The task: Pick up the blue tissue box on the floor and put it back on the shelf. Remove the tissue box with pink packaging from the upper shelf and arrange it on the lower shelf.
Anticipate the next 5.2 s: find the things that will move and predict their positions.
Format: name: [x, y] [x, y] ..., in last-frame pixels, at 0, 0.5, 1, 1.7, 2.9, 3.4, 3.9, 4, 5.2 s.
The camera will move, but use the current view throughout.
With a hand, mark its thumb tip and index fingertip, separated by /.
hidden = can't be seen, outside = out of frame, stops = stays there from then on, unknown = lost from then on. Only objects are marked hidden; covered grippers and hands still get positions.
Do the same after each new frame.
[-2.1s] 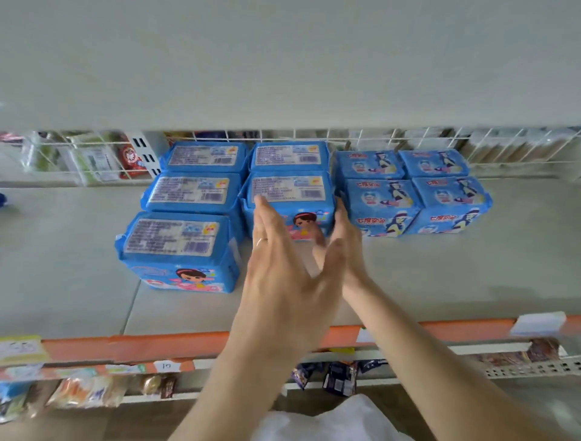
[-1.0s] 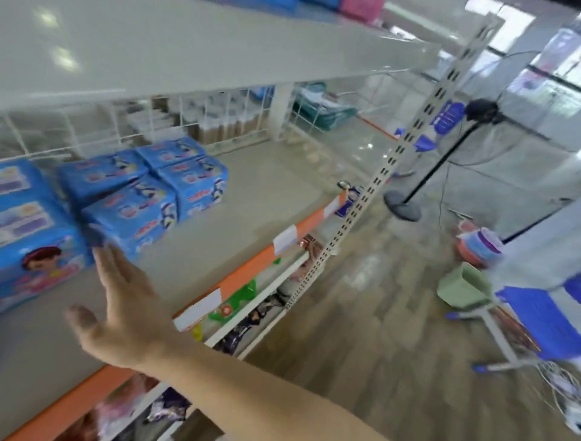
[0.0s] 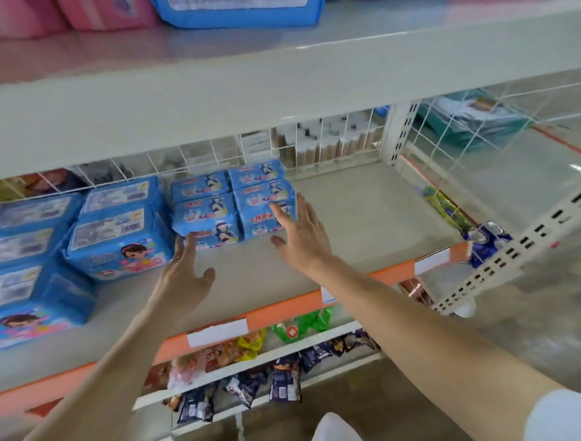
pink tissue pack with cartoon girl: hidden hidden hidden hidden outside outside outside outside [522, 366]
left hand: [211, 268]/[191, 228] [253, 282]/[232, 246] [256, 325]/[232, 275] outside [489, 152]/outside unknown
right hand: [272, 235]/[273, 200] [276, 255]/[276, 214] [295, 302]/[308, 247] outside/[264, 406] outside unknown

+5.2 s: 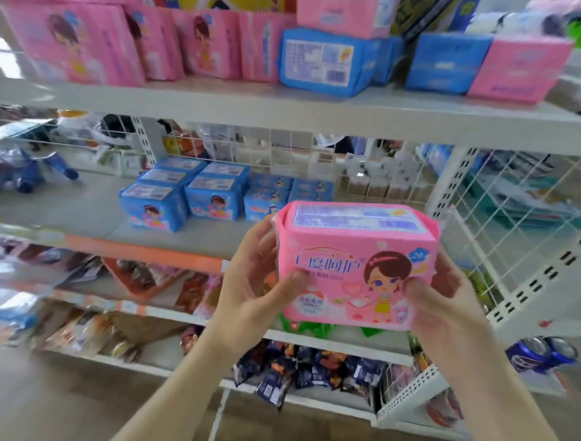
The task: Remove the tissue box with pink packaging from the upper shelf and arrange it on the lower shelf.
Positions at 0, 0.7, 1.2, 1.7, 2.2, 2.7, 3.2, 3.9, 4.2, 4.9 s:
pink tissue pack with cartoon girl: [357, 265] [294, 292] [268, 310] [286, 299] [371, 282] [383, 276] [384, 231] [364, 200] [358, 196] [351, 195]
left hand: [311, 267]/[296, 216] [257, 269]/[251, 261] [223, 267]/[230, 280] [256, 296]/[263, 282] [358, 289]/[354, 256] [378, 273]/[371, 254] [378, 232]/[369, 218] [372, 207]/[339, 186] [378, 207]/[343, 188] [368, 209]/[348, 192]
right hand: [409, 296]/[389, 226] [309, 297]/[320, 268] [284, 282]/[277, 299] [300, 296]/[301, 283] [388, 289]/[397, 262] [399, 283]/[403, 257] [392, 235]/[401, 214] [371, 207]/[379, 197] unknown

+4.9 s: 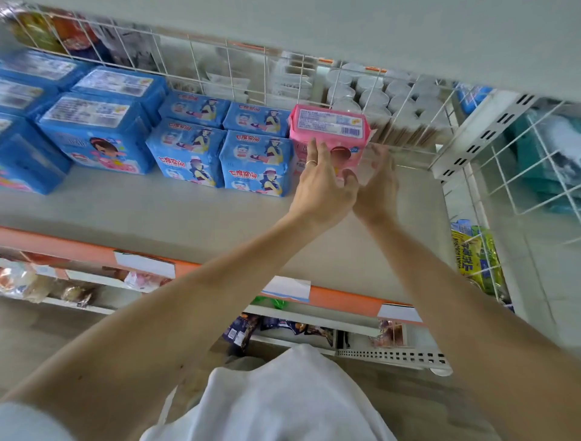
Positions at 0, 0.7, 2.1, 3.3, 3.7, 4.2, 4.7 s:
left hand: [348, 175]/[321, 138] [319, 193]/[307, 175] [275, 239]/[291, 174] [304, 328]/[284, 220] unknown
right hand: [349, 168]/[375, 145] [344, 183]/[356, 161] [306, 209]/[348, 159] [347, 306]/[409, 209] [469, 411]/[573, 179] unknown

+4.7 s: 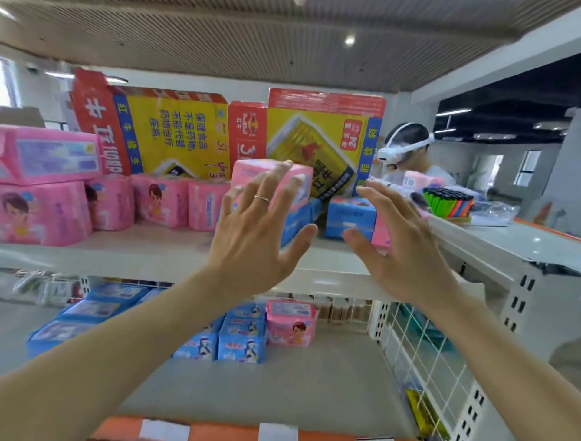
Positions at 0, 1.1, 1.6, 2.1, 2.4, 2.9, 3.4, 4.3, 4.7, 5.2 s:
pink tissue pack with cartoon girl: [271, 181] [280, 186] [286, 304] outside outside outside outside outside outside [307, 387]
left hand: [312, 223]/[296, 177] [286, 203]/[264, 163] unknown
right hand: [348, 229]/[358, 188] [335, 251]/[341, 217] unknown

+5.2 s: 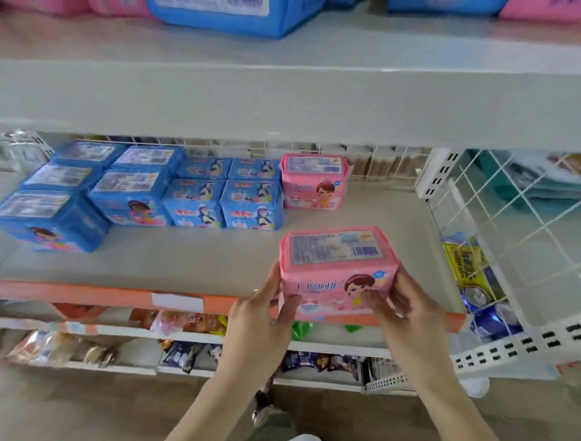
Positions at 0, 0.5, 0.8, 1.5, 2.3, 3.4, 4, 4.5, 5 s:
pink tissue pack with cartoon girl: [338, 271] [325, 214] [315, 203] stops
pink tissue pack with cartoon girl: outside outside outside outside outside outside outside outside [101, 407]
left hand: [301, 294]/[286, 251] [291, 229]/[283, 223] [282, 208]/[266, 209] [282, 220]/[264, 214] [292, 335]/[267, 281] outside unknown
right hand: [362, 296]/[371, 261] [344, 235]/[352, 217] [335, 222]/[342, 206] [334, 220]/[363, 202] [309, 329]/[331, 275] outside outside outside outside

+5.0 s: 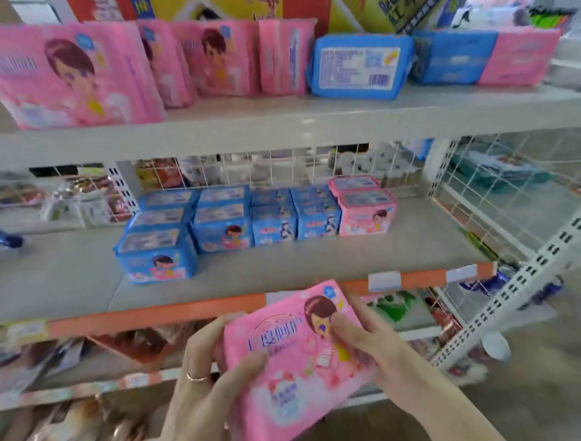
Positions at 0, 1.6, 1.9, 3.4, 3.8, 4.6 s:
pink tissue pack with cartoon girl: [298, 362] hidden [563, 316] [388, 230] [378, 228] [376, 225]

